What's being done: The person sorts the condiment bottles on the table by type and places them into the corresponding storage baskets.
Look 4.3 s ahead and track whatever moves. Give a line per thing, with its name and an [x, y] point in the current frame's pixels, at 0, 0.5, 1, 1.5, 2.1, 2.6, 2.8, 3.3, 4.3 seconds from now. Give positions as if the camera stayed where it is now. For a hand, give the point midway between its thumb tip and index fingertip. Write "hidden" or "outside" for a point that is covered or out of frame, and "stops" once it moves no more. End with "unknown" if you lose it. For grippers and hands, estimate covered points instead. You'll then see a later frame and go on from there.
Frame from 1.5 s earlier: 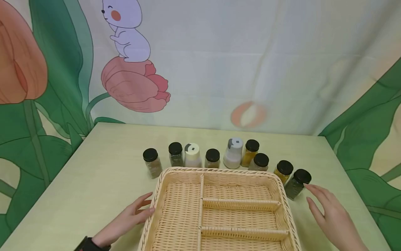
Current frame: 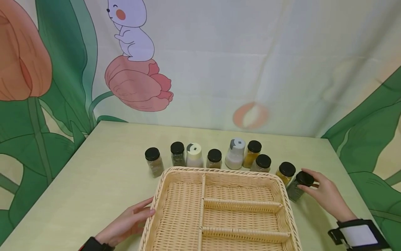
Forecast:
dark herb jar with black lid: [300, 186] [302, 183] [308, 177] [308, 177] [293, 176] [267, 175] [257, 177] [232, 180] [215, 186]
right hand: [284, 171] [288, 169] [292, 163] [292, 161] [277, 161] [253, 162] [244, 163] [222, 168] [207, 173]

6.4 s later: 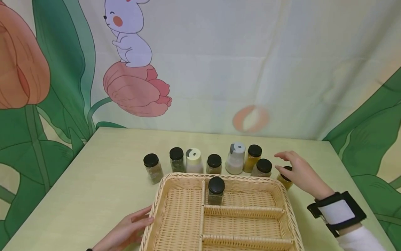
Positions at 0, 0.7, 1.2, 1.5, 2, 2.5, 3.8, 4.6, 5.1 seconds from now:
mustard-yellow spice jar with black lid: [285, 180] [286, 179] [287, 179] [286, 179] [286, 178] [288, 175] [286, 168] [275, 174] [259, 183]
right hand: [262, 157] [269, 167] [270, 168] [270, 168] [269, 167] [273, 162] [273, 156] [261, 162] [247, 171]

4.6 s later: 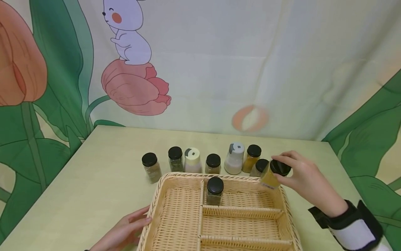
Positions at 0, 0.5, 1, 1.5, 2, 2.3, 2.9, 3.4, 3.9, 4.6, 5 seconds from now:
mustard-yellow spice jar with black lid: [275, 174] [259, 183] [243, 195] [228, 208] [218, 218] [216, 220] [211, 221] stops
right hand: [261, 162] [246, 171] [231, 182] [216, 194] [207, 204] [205, 207] [201, 208] [201, 210] [201, 210] [199, 209] [205, 196]

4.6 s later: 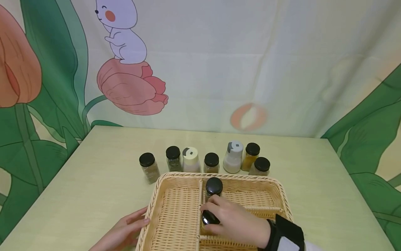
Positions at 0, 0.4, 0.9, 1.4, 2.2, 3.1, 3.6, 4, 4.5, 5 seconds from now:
beige spice jar with black lid: [260, 168] [260, 168] [260, 168] [260, 168] [259, 168] [258, 168] [258, 168] [257, 168] [259, 164] [255, 175]
right hand: [197, 209] [204, 196] [221, 168] [234, 156] [247, 156] [247, 160] [247, 161] [247, 160] [248, 153] [244, 161]

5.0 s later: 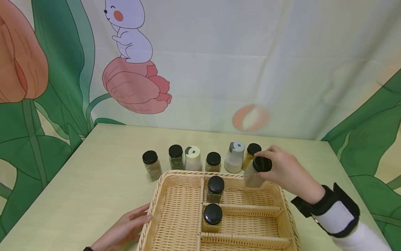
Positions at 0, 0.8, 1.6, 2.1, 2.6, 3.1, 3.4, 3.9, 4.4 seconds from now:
beige spice jar with black lid: [258, 172] [247, 198] [236, 231] [225, 242] [214, 246] [209, 245] stops
right hand: [246, 161] [235, 187] [221, 217] [211, 230] [203, 236] [199, 235] stops

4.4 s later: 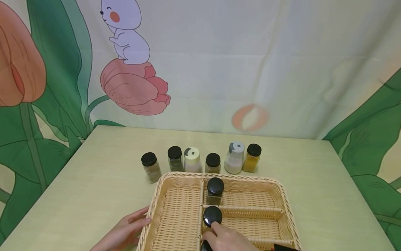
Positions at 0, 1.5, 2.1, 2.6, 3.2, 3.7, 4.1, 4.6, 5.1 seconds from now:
orange-yellow spice jar with black lid: [252, 158] [252, 158] [252, 158] [251, 158] [251, 158] [251, 159] [253, 155] [253, 154] [247, 168]
right hand: [197, 236] [219, 178] [235, 150] [239, 147] [240, 147] [239, 149] [241, 145] [242, 144] [237, 156]

